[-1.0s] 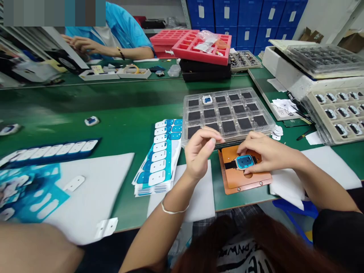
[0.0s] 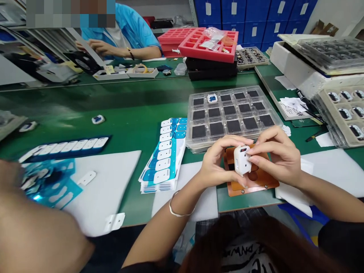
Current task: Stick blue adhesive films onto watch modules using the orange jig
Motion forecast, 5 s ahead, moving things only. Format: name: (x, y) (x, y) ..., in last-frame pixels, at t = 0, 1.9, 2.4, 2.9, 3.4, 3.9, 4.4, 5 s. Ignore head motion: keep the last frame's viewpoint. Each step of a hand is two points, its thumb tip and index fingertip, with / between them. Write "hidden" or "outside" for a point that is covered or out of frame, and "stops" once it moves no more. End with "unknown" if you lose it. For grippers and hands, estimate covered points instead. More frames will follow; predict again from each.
white watch module: (242, 159) (226, 158) (236, 156) (248, 166) stops
adhesive film with white backing: (243, 159) hidden (297, 112) hidden hidden hidden hidden hidden
left hand: (248, 196)/(247, 148) (197, 172)/(240, 142) (224, 150)/(250, 145) (243, 150)/(257, 163) (244, 152)/(259, 164) (243, 152)/(258, 166) (244, 154)/(260, 165) (243, 153)/(253, 168)

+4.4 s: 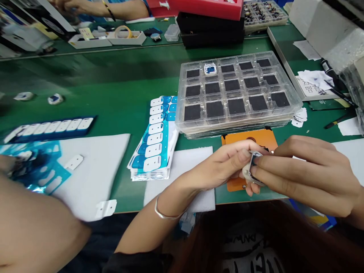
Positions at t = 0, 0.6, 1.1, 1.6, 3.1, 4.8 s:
white watch module: (254, 167) (253, 166) (253, 161) (255, 170) (255, 162) (226, 127)
left hand: (251, 147)/(270, 160) (250, 146)/(260, 164) (245, 139)/(266, 153) (254, 155)/(276, 162) (261, 173)/(272, 149) (218, 102)/(247, 120)
right hand: (276, 176)/(257, 178) (255, 173)/(257, 174) (264, 173)/(255, 171) (266, 179)/(256, 183) (264, 167)/(264, 178) (292, 107)/(296, 113)

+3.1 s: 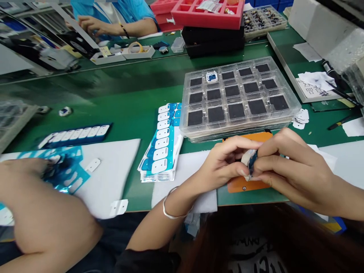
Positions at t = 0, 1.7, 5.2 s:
white watch module: (250, 164) (225, 131) hidden
left hand: (252, 174)/(266, 152) (216, 108)/(245, 124) unknown
right hand: (258, 168)/(259, 179) (293, 109)/(297, 114) (172, 171)/(164, 158)

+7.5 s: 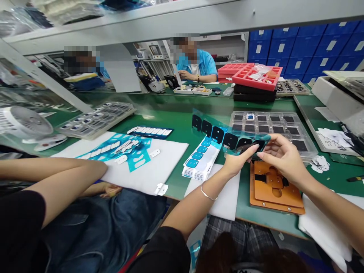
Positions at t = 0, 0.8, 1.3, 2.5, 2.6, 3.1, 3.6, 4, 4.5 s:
white watch module: hidden hidden hidden (261, 164) (267, 171) (277, 169) (276, 173) (282, 174) (275, 178)
blue strip of adhesive films: (227, 138) (232, 133) (207, 118) (207, 147) stops
adhesive film with white backing: (259, 146) (270, 142) (276, 143) (274, 180) (277, 181) hidden hidden hidden hidden
left hand: (260, 146)/(253, 151) (243, 132)/(239, 132) (200, 141)/(204, 138) (271, 178)/(267, 164) (276, 188)/(272, 172) (277, 182)/(282, 159) (280, 190)/(274, 165) (269, 186)/(265, 181) (258, 168)/(257, 175)
right hand: (256, 154)/(263, 143) (266, 144)/(268, 141) (273, 145)/(274, 140) (284, 181)/(274, 183) (279, 182)/(277, 176) (283, 176)/(284, 166) (278, 180)/(280, 165) (281, 178)/(276, 168) (273, 185)/(272, 177)

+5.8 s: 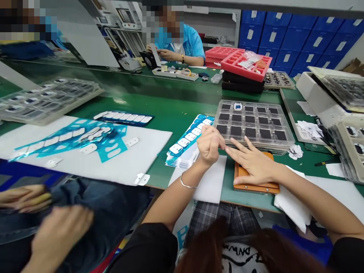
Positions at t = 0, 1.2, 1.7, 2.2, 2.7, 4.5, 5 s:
white watch module: hidden (252, 158) (248, 159) (247, 151) (237, 141) (196, 107) (181, 110)
adhesive film with white backing: hidden (251, 159) (248, 162) (255, 165) (323, 134) hidden hidden
left hand: (215, 137)/(222, 152) (252, 179)/(252, 145) (252, 184)/(253, 146) (249, 176)/(245, 141) (221, 143)/(235, 128) (198, 107)/(192, 106) (187, 152)/(174, 146)
right hand: (231, 187)/(221, 151) (258, 156)/(248, 151) (254, 162)/(250, 161) (260, 160)/(263, 165) (323, 129)/(327, 129) unknown

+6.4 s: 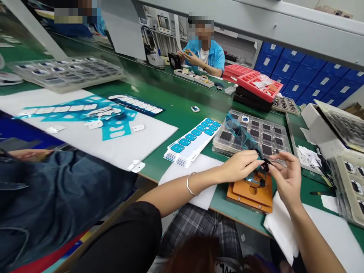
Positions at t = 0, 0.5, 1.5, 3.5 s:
blue strip of adhesive films: (243, 139) (242, 138) (199, 141) (212, 148)
adhesive film with white backing: (265, 165) (274, 159) (254, 182) hidden
left hand: (264, 161)/(251, 169) (254, 156)/(243, 164) (225, 170)/(227, 164) unknown
right hand: (269, 165)/(277, 154) (279, 161)/(277, 159) (256, 187)/(251, 188) unknown

